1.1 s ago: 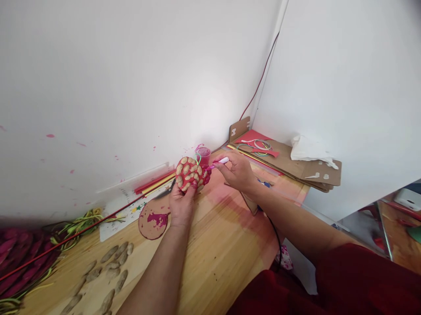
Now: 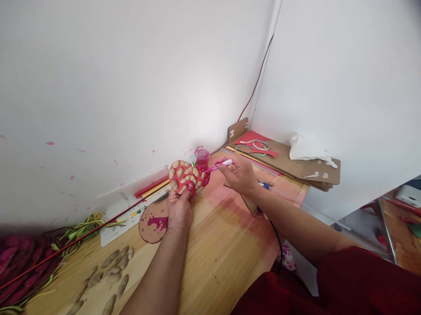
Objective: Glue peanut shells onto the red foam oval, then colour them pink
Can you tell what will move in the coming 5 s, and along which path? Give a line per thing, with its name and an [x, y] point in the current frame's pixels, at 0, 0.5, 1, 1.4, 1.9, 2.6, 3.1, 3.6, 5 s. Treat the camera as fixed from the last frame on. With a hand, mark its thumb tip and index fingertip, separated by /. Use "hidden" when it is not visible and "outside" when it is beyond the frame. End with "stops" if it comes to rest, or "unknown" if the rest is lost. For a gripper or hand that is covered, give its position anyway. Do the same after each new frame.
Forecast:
pink and white brush: [221, 164] [219, 169] [217, 167] [214, 167] [205, 144] [205, 146] [213, 143] [214, 169] [215, 169]
right hand: [217, 164]/[217, 164] [215, 168]/[214, 169] [212, 167]/[211, 167] [209, 168]/[209, 169] [201, 144]/[203, 147] [199, 149]/[204, 151] [207, 141]/[208, 145] [208, 168]/[209, 170] [211, 169]/[211, 169]

